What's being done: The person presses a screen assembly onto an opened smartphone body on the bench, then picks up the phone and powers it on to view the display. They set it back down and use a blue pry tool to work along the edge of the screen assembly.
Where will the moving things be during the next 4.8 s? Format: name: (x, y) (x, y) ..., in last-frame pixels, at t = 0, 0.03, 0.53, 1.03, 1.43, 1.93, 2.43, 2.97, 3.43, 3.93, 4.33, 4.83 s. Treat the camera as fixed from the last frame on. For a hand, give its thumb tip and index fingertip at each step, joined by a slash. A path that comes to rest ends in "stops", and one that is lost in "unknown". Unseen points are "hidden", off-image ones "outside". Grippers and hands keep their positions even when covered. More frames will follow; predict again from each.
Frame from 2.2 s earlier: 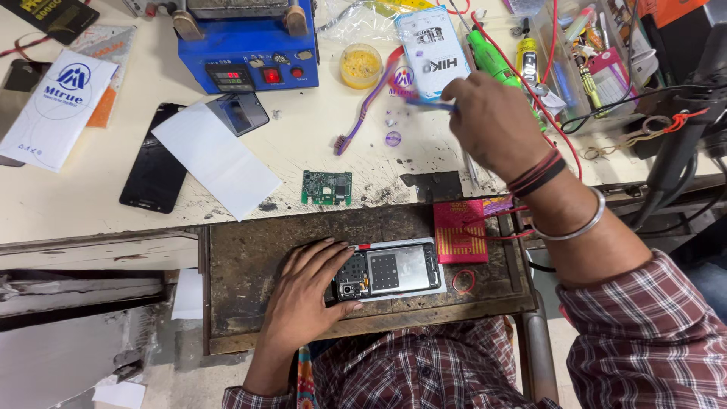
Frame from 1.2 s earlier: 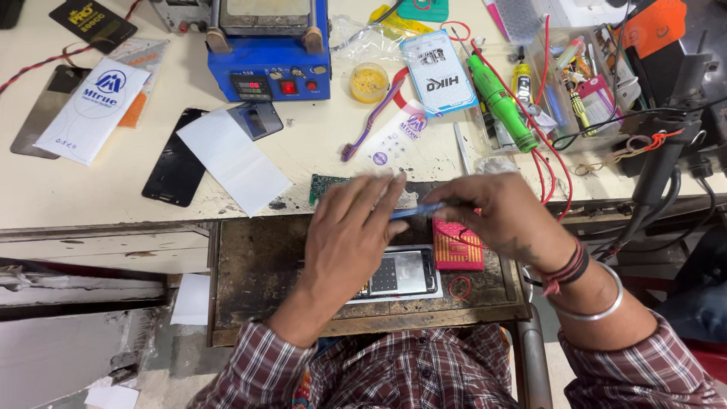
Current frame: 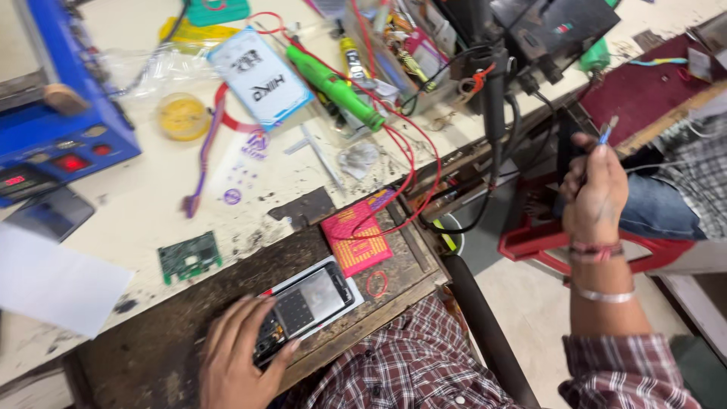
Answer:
blue-handled precision tool: (603, 139) (607, 137) (621, 110) (628, 107) (651, 81) (642, 75) (642, 75) (642, 75) (642, 75) (642, 75) (642, 75) (545, 146)
left hand: (294, 340)/(267, 297) (292, 343)/(263, 296) (292, 348)/(256, 297) (290, 347)/(256, 298) (290, 348)/(256, 300) (289, 349)/(253, 298) stops
right hand: (599, 140)/(578, 136) (603, 137)/(586, 130) (614, 107)/(621, 109) (621, 116)/(628, 107) (637, 96)/(664, 85) (569, 162)/(573, 158) (531, 203)/(531, 198) (527, 200)/(528, 193) (541, 193)/(543, 185) (534, 197)/(533, 190) (579, 189)/(583, 183) (662, 139)/(689, 112)

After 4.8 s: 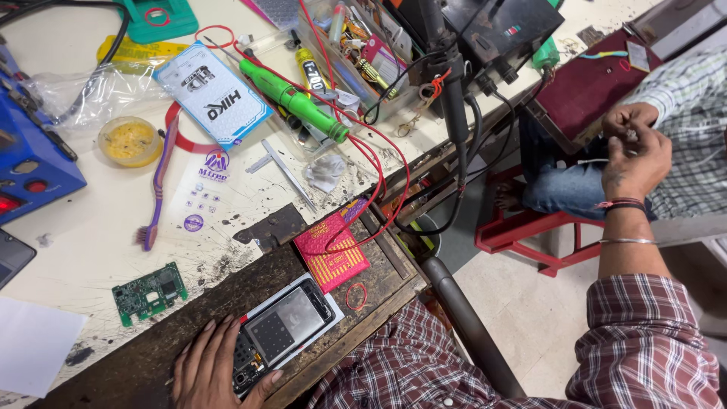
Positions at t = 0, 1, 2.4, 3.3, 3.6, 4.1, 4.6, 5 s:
blue-handled precision tool: (508, 143) (335, 301) (273, 311) (285, 298) (282, 298) (282, 304) (270, 319) (270, 321)
left hand: (271, 369)/(231, 319) (289, 371)/(245, 306) (260, 312)/(259, 301) (183, 328)/(192, 313) (170, 336)/(184, 313) (224, 323)/(214, 314) (255, 328)/(252, 320) (255, 324)/(253, 321)
right hand: (614, 126)/(636, 99) (358, 296)/(357, 285) (308, 299)/(307, 292) (313, 288)/(315, 280) (313, 287)/(316, 278) (312, 290)/(314, 285) (313, 297)/(314, 296) (315, 297)/(313, 297)

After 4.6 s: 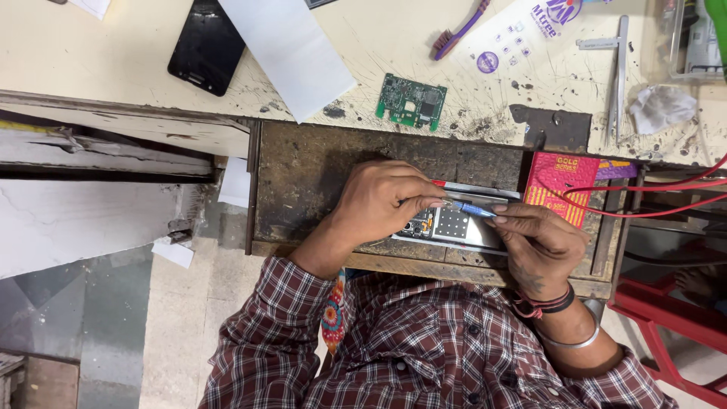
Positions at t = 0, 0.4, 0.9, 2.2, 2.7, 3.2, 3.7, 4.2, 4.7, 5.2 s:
blue-handled precision tool: (488, 215) (491, 217) (489, 214) (502, 195) (503, 197) (503, 200) (499, 204) (518, 195) (534, 166) (514, 193)
left hand: (440, 204)/(441, 195) (445, 201)/(441, 197) (443, 195)/(439, 189) (446, 189)/(444, 180) (448, 190)/(446, 181) (451, 192)/(447, 184) (453, 197)/(451, 185) (444, 186)/(448, 157) (440, 184)/(444, 165) (450, 213)/(451, 181)
right hand: (498, 219)/(503, 220) (501, 221)/(504, 222) (501, 220)/(504, 221) (510, 193)/(520, 187) (504, 193)/(512, 186) (503, 195)/(510, 189) (500, 201)/(511, 193) (519, 193)/(543, 175) (524, 169)/(564, 138) (513, 195)/(558, 178)

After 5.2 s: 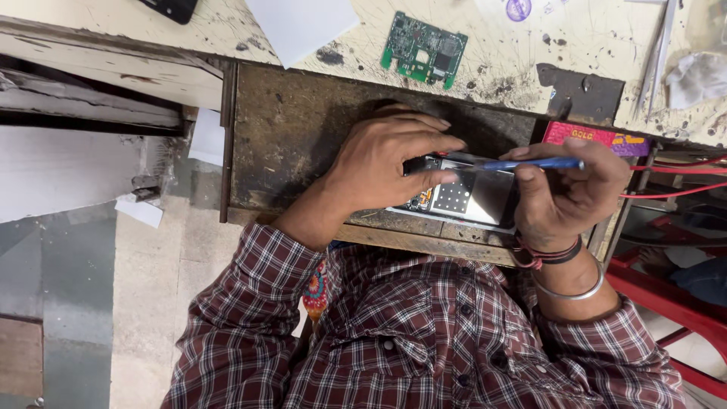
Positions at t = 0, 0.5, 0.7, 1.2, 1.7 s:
blue-handled precision tool: (523, 165) (484, 163) (481, 141) (483, 138) (487, 151)
left hand: (450, 182)/(455, 147) (450, 160)/(451, 147) (443, 146)/(444, 130) (445, 144)/(443, 125) (449, 154)/(453, 139)
right hand: (522, 167)/(573, 151) (492, 183)/(520, 155) (456, 199)/(460, 184) (441, 205)/(436, 193) (467, 185)/(488, 161)

